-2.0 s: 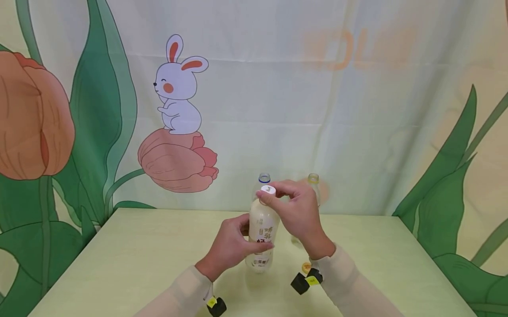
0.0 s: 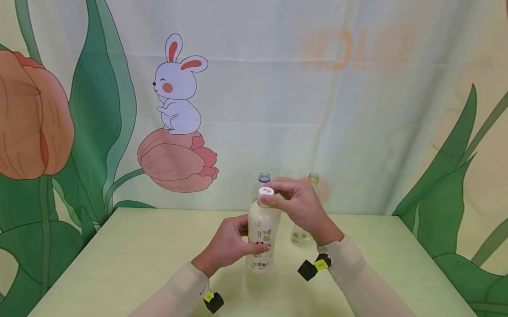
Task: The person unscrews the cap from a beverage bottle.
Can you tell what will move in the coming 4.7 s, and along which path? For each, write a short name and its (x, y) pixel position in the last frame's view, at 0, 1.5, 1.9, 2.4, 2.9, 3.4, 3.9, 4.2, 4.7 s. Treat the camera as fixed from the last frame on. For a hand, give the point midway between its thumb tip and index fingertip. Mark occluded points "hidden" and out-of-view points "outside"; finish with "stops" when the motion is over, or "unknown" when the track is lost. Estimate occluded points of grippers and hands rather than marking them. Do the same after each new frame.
right hand: (254, 192) (254, 191) (256, 186) (256, 188) (256, 186) (254, 185) stops

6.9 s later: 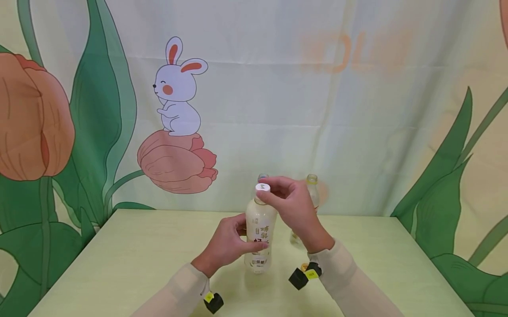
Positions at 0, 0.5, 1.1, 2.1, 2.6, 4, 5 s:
cream-colored beverage bottle: (260, 231) (259, 231) (258, 231) (234, 222) (224, 214) (220, 211) (219, 211)
white bottle cap: (263, 188) (262, 189) (261, 188) (253, 202) (233, 237) (211, 267) (211, 267)
left hand: (259, 225) (259, 224) (258, 224) (236, 217) (227, 209) (222, 204) (222, 205)
right hand: (252, 184) (254, 181) (250, 185) (244, 198) (226, 229) (208, 258) (210, 254)

